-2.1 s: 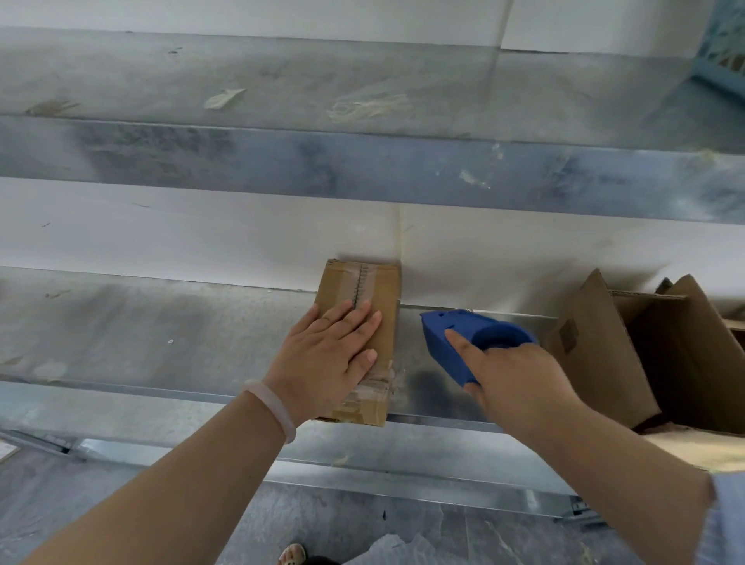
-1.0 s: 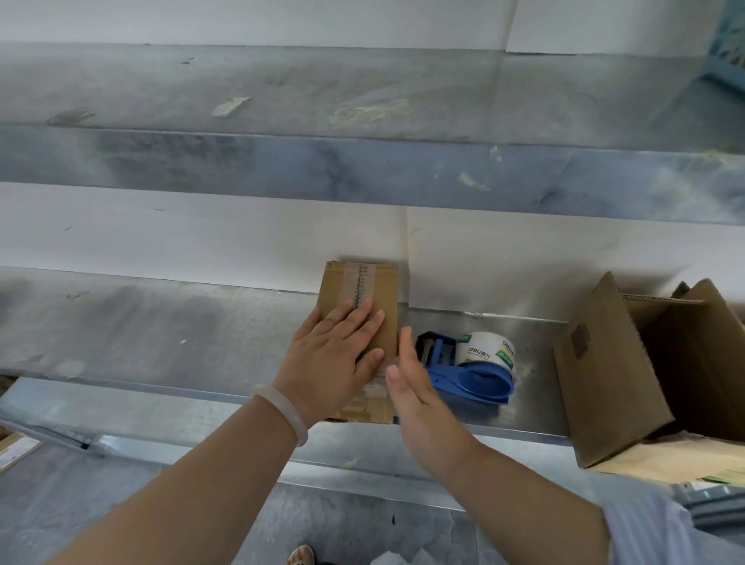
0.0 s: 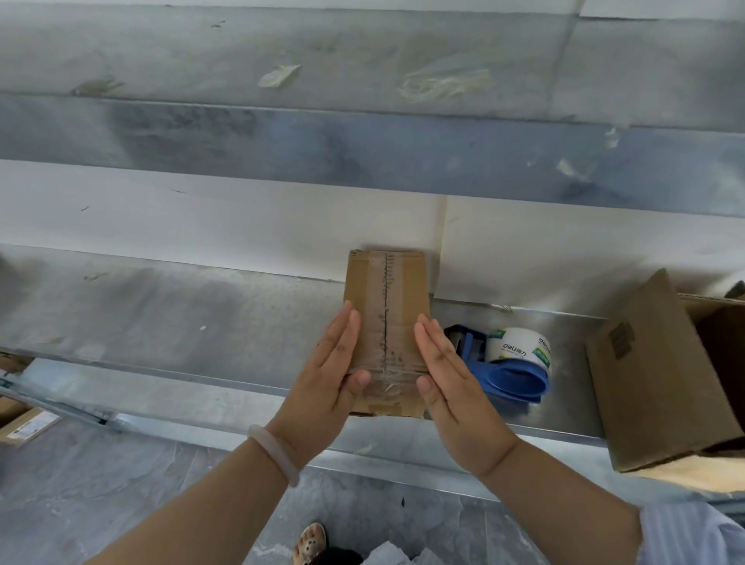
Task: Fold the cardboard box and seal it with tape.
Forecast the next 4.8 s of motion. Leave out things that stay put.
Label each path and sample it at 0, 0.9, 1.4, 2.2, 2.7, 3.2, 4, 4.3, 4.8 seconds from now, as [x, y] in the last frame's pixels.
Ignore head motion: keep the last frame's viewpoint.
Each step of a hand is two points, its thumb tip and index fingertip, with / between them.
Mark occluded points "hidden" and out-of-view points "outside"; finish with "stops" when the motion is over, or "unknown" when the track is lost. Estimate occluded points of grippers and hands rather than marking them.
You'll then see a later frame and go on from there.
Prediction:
small taped cardboard box: [388, 332] [389, 330] [389, 333] [356, 345] [341, 342] [347, 348] [376, 346] stops
blue tape dispenser with tape roll: [501, 365] [501, 365] [501, 365] [501, 365] [501, 365] [501, 365] [495, 368] [521, 367] [575, 347]
left hand: [369, 364]/[360, 308] [370, 349]/[362, 314] [366, 377]/[376, 350] [346, 375]/[326, 330] [283, 337]/[269, 288] [308, 316]/[273, 284] [362, 354]/[336, 303] [500, 389]/[515, 353] [542, 367]/[540, 373]
right hand: [416, 371]/[415, 323] [407, 361]/[414, 314] [423, 373]/[410, 340] [407, 349]/[393, 333] [373, 361]/[384, 278] [398, 327]/[410, 334] [507, 393]/[529, 361] [516, 397]/[554, 364] [618, 392]/[600, 363]

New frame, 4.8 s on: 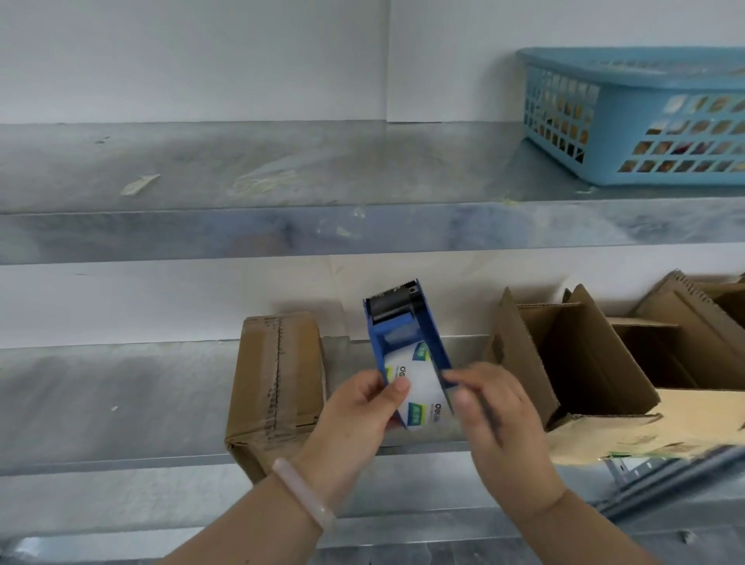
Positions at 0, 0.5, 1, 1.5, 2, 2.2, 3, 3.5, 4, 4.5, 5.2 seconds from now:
blue tape dispenser with tape roll: [407, 355] [424, 364] [416, 374] [372, 412] [367, 412] [379, 417] [384, 409] [367, 419] [402, 417] [382, 430] [418, 368]
left hand: [408, 379]/[413, 385] [380, 380]/[412, 379] [369, 377]/[388, 377] [303, 380]/[326, 379] [244, 378]/[254, 395] [210, 405]/[224, 416] [228, 425]/[224, 421] [298, 389]/[302, 346] stops
right hand: [453, 387]/[446, 367] [444, 345]/[404, 364] [458, 369]/[418, 308] [402, 416]/[372, 382] [398, 437]/[364, 393] [407, 441]/[375, 400] [391, 423]/[369, 394] [373, 437]/[354, 405] [417, 434]/[389, 402] [368, 444]/[354, 417] [413, 397]/[389, 342]

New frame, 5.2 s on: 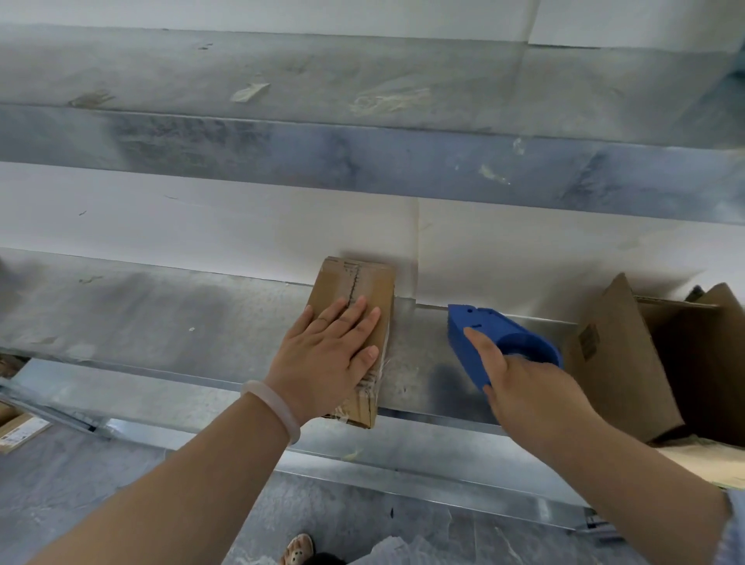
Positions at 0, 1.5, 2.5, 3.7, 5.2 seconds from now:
small taped cardboard box: [349, 338] [332, 328] [334, 325] [336, 323] [319, 341]
blue tape dispenser with tape roll: [501, 347] [485, 369] stops
left hand: [372, 344]/[379, 300] [309, 317]/[325, 313] [310, 359]/[308, 309] [341, 344]/[304, 300] [269, 311]/[265, 277]
right hand: [488, 376]/[472, 314] [374, 346]/[385, 307] [364, 362]/[375, 315] [339, 343]/[352, 320] [361, 325]/[399, 290]

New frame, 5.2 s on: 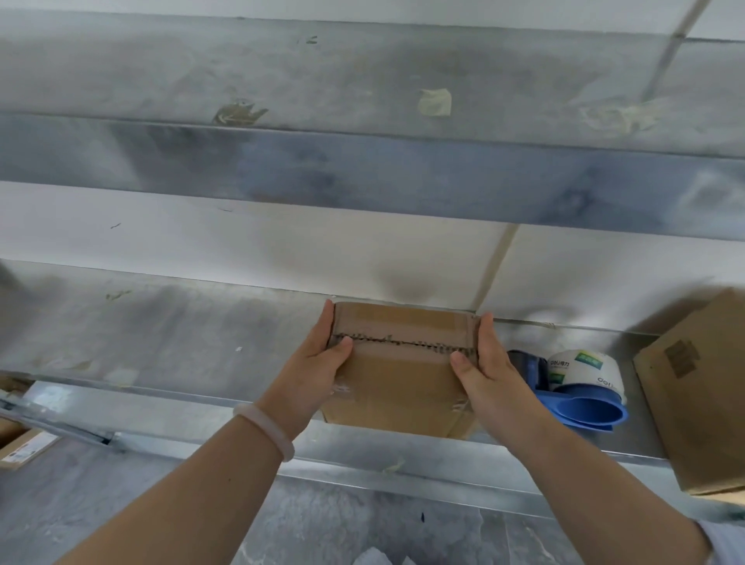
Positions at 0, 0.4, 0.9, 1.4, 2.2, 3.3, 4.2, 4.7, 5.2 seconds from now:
small taped cardboard box: [402, 367] [409, 387] [414, 386] [418, 393] outside outside outside hidden hidden
left hand: [347, 335]/[335, 297] [364, 402]/[332, 324] [355, 381]/[319, 340] [364, 417]/[309, 368] outside outside outside [93, 396]/[130, 324] outside/[656, 556]
right hand: [451, 349]/[484, 307] [466, 355]/[483, 319] [473, 358]/[480, 309] [466, 357]/[469, 302] [62, 394]/[49, 328] outside outside [100, 469]/[192, 403] outside

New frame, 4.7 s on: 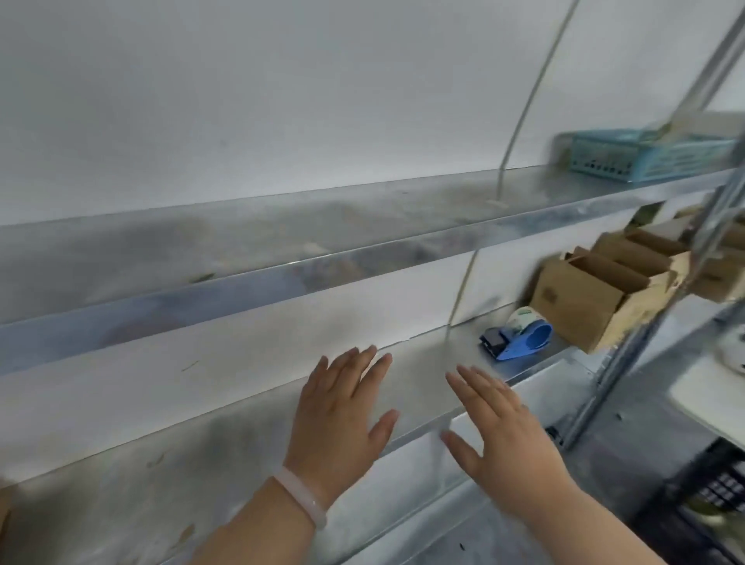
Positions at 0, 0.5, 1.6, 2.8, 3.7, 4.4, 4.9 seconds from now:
plain cardboard box with barcode mark: [591, 301] [591, 301] [613, 285] [538, 308] [487, 326] [494, 324] [503, 315]
left hand: [395, 408]/[386, 359] [632, 362]/[619, 322] [595, 281]/[571, 255] [515, 333]/[495, 314] [458, 341]/[410, 310] [449, 347]/[441, 328] [462, 334]/[440, 320]
right hand: [442, 429]/[448, 378] [689, 378]/[702, 333] [665, 308]/[661, 299] [563, 290]/[568, 284] [504, 336]/[487, 291] [514, 327]/[485, 313] [509, 331]/[485, 308]

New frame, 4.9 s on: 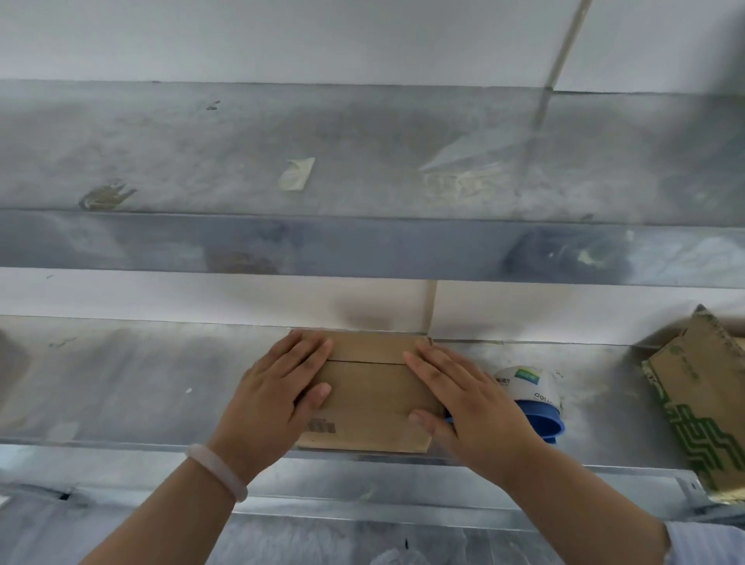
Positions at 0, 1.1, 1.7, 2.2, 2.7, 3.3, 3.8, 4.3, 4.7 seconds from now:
blue tape dispenser with tape roll: [527, 403] [506, 407] [650, 372] [703, 381] [673, 365] [678, 377] [732, 404] [738, 393] outside
plain cardboard box with barcode mark: [363, 390] [390, 395] [558, 427] [698, 451] outside outside outside outside [701, 443]
left hand: [324, 377]/[328, 338] [326, 380]/[331, 349] [456, 394]/[443, 360] [557, 391]/[526, 362] [670, 396]/[652, 372] outside/[729, 408] outside outside/[708, 439] [574, 389]/[544, 349]
right hand: [411, 409]/[408, 350] [531, 418]/[515, 368] [690, 401]/[696, 341] outside outside outside outside/[712, 407] outside/[686, 392] outside

